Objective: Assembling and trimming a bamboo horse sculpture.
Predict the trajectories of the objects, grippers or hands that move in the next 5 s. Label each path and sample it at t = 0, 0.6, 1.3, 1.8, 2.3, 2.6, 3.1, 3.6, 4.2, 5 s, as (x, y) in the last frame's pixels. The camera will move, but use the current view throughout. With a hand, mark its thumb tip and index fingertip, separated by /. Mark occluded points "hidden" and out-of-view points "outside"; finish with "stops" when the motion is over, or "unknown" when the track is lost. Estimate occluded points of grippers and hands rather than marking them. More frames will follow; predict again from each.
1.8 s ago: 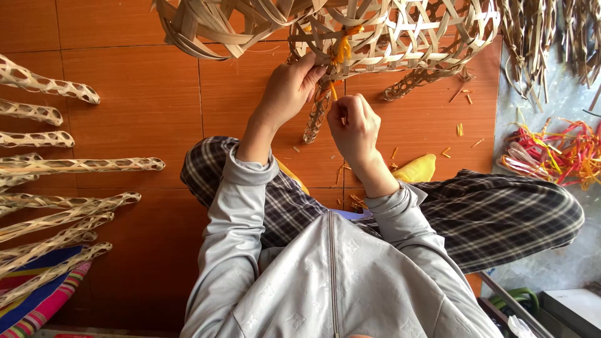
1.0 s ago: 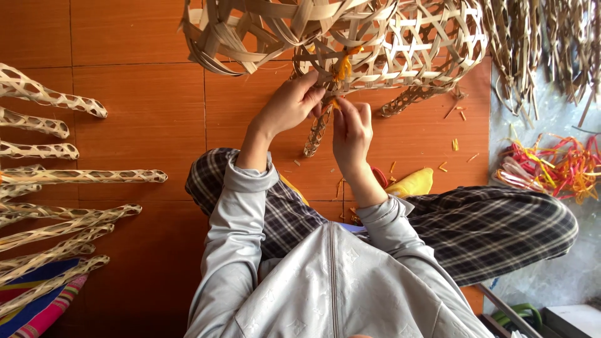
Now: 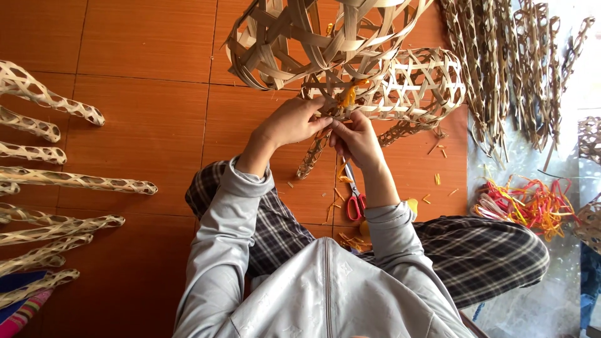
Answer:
woven bamboo horse with legs: (357, 75) (358, 74) (362, 74) (365, 72) (369, 71) (367, 72) (362, 78) stops
orange ribbon tie: (332, 124) (329, 124) (334, 121) (327, 120) (328, 109) (327, 112) (326, 122) (334, 123) (330, 121) (314, 140)
left hand: (331, 121)/(328, 105) (325, 127)/(326, 108) (330, 116)/(326, 104) (326, 108)/(328, 111) (324, 108)/(329, 112) (319, 108)/(316, 96) (319, 120)/(310, 124) (328, 128)/(330, 122) (328, 125)/(327, 123) (316, 125)/(311, 128)
right hand: (334, 119)/(335, 121) (333, 124)/(333, 120) (331, 122)/(332, 121) (329, 125)/(336, 118) (326, 116)/(331, 114) (329, 120)/(336, 118) (332, 132)/(333, 132) (338, 134)/(333, 129) (334, 129)/(338, 122) (342, 119)/(347, 125)

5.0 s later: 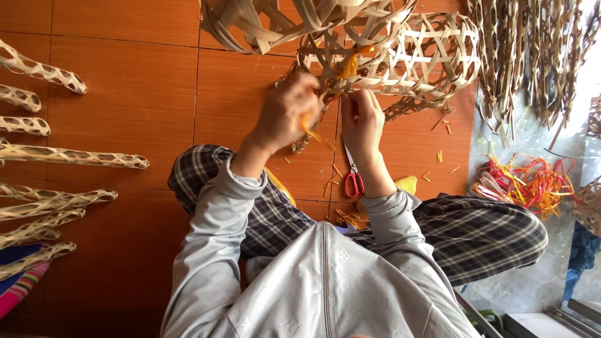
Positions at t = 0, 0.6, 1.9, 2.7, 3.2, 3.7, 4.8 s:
woven bamboo horse with legs: (366, 49) (366, 49) (366, 49) (366, 49) (366, 49) (382, 77) (349, 68)
red-handled scissors: (353, 172) (353, 172) (353, 172) (353, 172) (353, 172) (358, 158) (299, 142)
orange ribbon tie: (315, 117) (333, 96) (340, 87) (325, 89) (336, 100) (326, 94) (321, 101)
left hand: (319, 101)/(313, 105) (330, 106)/(334, 94) (324, 90)/(324, 74) (321, 94)/(320, 86) (329, 98)/(324, 105) (328, 89)/(321, 93) (317, 107)/(318, 107)
right hand: (346, 95)/(352, 102) (331, 103)/(339, 95) (332, 98)/(333, 88) (330, 97)/(327, 89) (356, 89)/(359, 90) (352, 168)/(353, 161) (345, 144)/(334, 147)

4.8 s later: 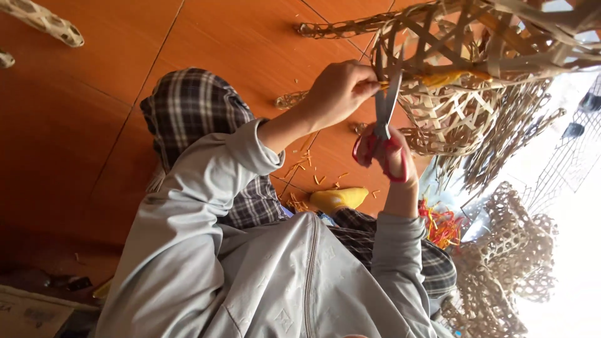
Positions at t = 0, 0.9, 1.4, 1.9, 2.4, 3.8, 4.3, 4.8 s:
woven bamboo horse with legs: (460, 75) (445, 65) outside outside outside hidden hidden hidden
red-handled scissors: (383, 127) (306, 165) (293, 172) (298, 166) (302, 166) (348, 147) stops
left hand: (376, 89)/(375, 89) (379, 53)/(380, 50) outside outside outside unknown
right hand: (393, 143)/(365, 137) (300, 176)/(304, 165) (296, 168)/(299, 160) (299, 167)/(303, 161) (302, 167)/(303, 160) (456, 252)/(457, 256) (479, 268)/(478, 277) (534, 261)/(529, 264)

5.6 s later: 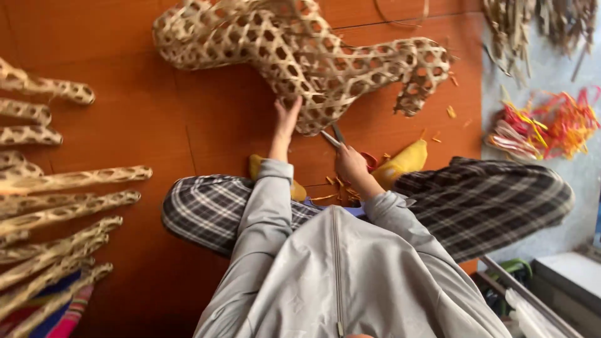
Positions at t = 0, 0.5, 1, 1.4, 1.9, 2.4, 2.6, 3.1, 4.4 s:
red-handled scissors: (344, 148) (346, 156) (355, 161) (373, 150) (365, 137) (361, 145) (358, 149) (360, 138) (362, 139)
legless woven bamboo horse body: (305, 75) (300, 82) (293, 64) (279, 48) (277, 48) (288, 45) (294, 45) (280, 48) (267, 34)
legless woven bamboo horse body: (319, 47) (319, 55) (329, 35) (314, 11) (308, 16) (322, 20) (328, 15) (312, 18) (305, 5)
left hand: (300, 97)/(280, 93) (305, 101)/(282, 99) (287, 81)/(290, 92) (271, 74)/(279, 78) (277, 75)/(284, 84) (287, 74)/(279, 71) (286, 70)/(282, 75) (287, 80)/(292, 80) (284, 75)/(292, 79)
right hand: (340, 153)/(343, 144) (351, 162)/(351, 153) (352, 164)/(360, 163) (361, 162)/(370, 151) (353, 146)/(366, 140) (348, 154)/(364, 152) (343, 158)/(359, 153) (345, 146)/(362, 138) (349, 145)/(357, 142)

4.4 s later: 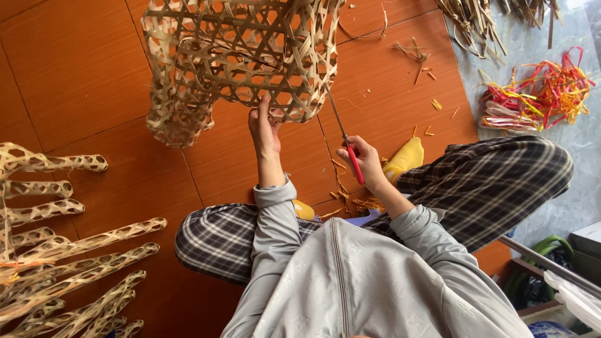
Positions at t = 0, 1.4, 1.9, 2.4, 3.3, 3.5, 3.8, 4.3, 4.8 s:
red-handled scissors: (347, 142) (363, 128) (371, 121) (317, 123) (360, 145) (355, 141) (354, 142) (362, 127) (360, 123)
legless woven bamboo horse body: (239, 66) (202, 60) (254, 65) (260, 94) (249, 78) (252, 78) (252, 79) (252, 79) (254, 84)
legless woven bamboo horse body: (268, 33) (220, 46) (303, 48) (298, 79) (299, 62) (303, 62) stops
left hand: (263, 99)/(271, 101) (241, 100)/(198, 104) (249, 109)/(232, 99) (313, 151)/(289, 120) (279, 133)/(271, 108) (281, 134)/(274, 109) (284, 135)/(273, 108) (281, 133)/(278, 110) (285, 132)/(280, 111)
right hand: (338, 151)/(345, 146) (381, 123)/(369, 120) (385, 120)/(363, 123) (322, 139)/(323, 128) (357, 153)/(363, 142) (350, 154)/(357, 146) (348, 152)/(356, 149) (349, 141)/(367, 127) (347, 131)/(362, 120)

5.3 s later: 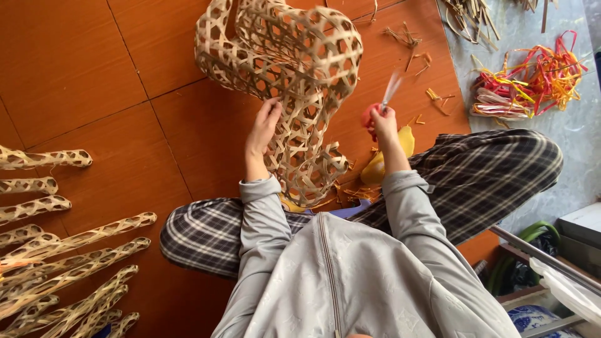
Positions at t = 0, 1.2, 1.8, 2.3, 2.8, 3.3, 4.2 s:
red-handled scissors: (383, 106) (366, 105) stops
legless woven bamboo horse body: (252, 68) (241, 72) (240, 60) (242, 31) (204, 32) (274, 39) (287, 34)
legless woven bamboo horse body: (315, 49) (455, 19) (508, 81) stops
left hand: (283, 108)/(282, 99) (296, 114)/(292, 105) (277, 98)/(272, 90) (218, 98)/(181, 57) (251, 76)/(231, 47) (287, 93)/(233, 40) (280, 76)/(276, 57)
right hand: (379, 104)/(383, 107) (424, 81)/(423, 78) (323, 181)/(298, 144) (303, 136)/(288, 90) (274, 84)/(248, 50) (313, 97)/(286, 96) (325, 83)/(289, 81)

